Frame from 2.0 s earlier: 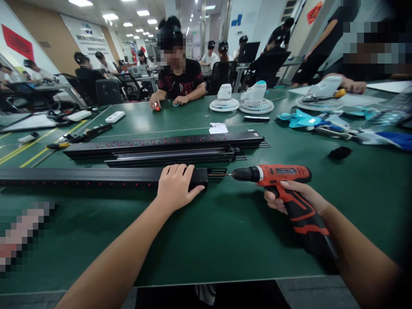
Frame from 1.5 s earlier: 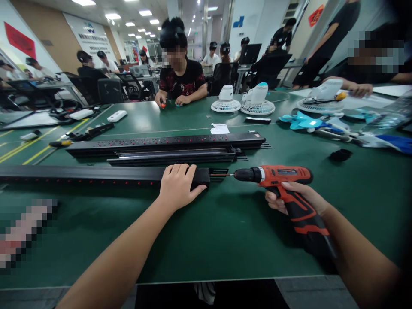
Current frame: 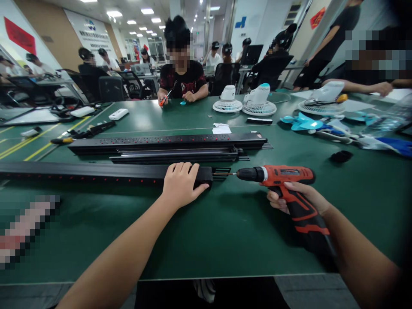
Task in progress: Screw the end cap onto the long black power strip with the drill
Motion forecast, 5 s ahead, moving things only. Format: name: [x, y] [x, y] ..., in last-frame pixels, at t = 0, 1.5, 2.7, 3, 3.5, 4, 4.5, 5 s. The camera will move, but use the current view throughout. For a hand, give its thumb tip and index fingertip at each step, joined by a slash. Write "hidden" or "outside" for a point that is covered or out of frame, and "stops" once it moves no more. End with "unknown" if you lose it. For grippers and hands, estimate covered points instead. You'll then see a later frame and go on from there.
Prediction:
right hand: [285, 186]/[271, 187] [286, 186]/[275, 189] [290, 191]/[277, 197] [289, 191]/[275, 196] [289, 190]/[275, 195] [289, 190]/[275, 196] [293, 187]/[278, 192] [287, 190]/[279, 196]

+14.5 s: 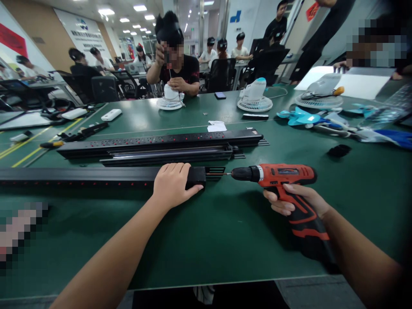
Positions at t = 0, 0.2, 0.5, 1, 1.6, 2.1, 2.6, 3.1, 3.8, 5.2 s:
right hand: [284, 187]/[275, 197] [283, 187]/[274, 196] [283, 186]/[274, 194] [283, 186]/[273, 194] [283, 186]/[273, 192] [285, 187]/[263, 194] [286, 187]/[276, 196] stops

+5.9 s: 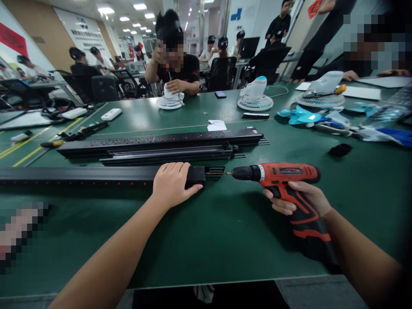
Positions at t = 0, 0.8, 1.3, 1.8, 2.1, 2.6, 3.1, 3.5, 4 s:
right hand: [289, 184]/[272, 185] [284, 184]/[274, 193] [284, 184]/[269, 193] [284, 184]/[270, 191] [283, 184]/[270, 191] [284, 184]/[271, 193] stops

